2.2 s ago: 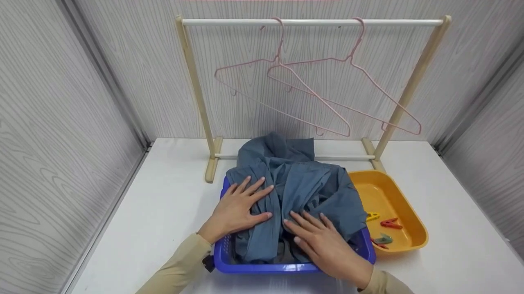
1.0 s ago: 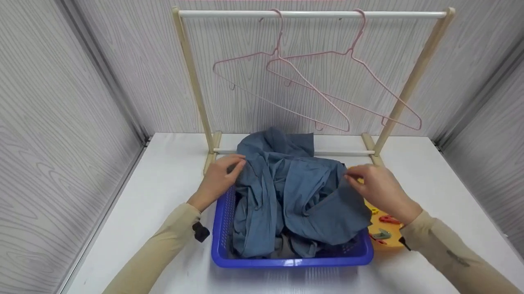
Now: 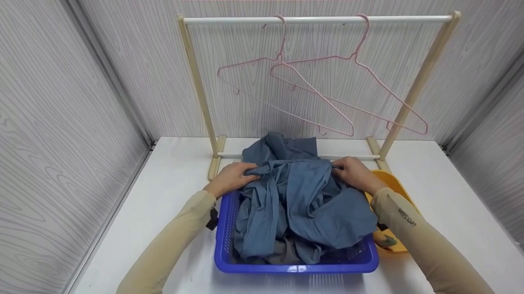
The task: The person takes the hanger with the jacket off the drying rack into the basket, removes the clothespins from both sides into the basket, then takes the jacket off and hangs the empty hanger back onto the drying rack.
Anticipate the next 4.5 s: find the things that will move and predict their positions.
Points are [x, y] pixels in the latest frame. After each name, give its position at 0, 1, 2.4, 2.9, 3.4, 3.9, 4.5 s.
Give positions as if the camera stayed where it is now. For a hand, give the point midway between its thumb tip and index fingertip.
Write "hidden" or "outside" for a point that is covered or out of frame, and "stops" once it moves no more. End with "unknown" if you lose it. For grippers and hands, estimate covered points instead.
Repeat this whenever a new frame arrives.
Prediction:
left hand: [257, 172] [258, 168] [249, 169] [259, 170] [266, 182] [271, 182] [268, 190]
right hand: [328, 169] [323, 207] [306, 252] stops

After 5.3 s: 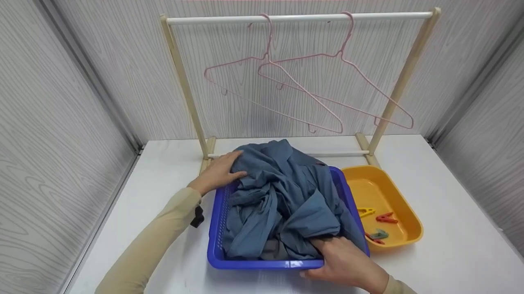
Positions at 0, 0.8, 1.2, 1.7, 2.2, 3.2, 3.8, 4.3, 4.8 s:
blue-gray jacket: [285, 200] [287, 200] [287, 200] [288, 192] [290, 195] [283, 201] [286, 204] [287, 207] [289, 212]
left hand: [241, 158] [243, 168] [239, 164] [250, 158] [266, 182] [275, 243] stops
right hand: [299, 252] [298, 254] [299, 255] [299, 255] [300, 254] [302, 248] [279, 167] [252, 168] [293, 173]

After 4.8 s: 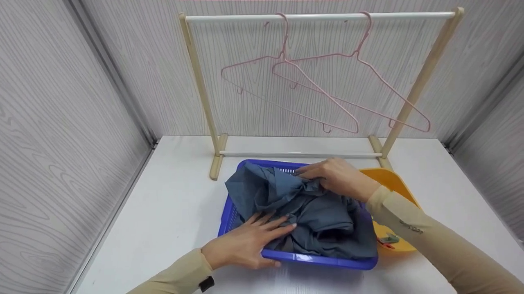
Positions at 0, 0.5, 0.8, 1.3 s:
left hand: [285, 241] [283, 247] [281, 219] [278, 210]
right hand: [304, 173] [316, 214] [312, 219] [305, 223]

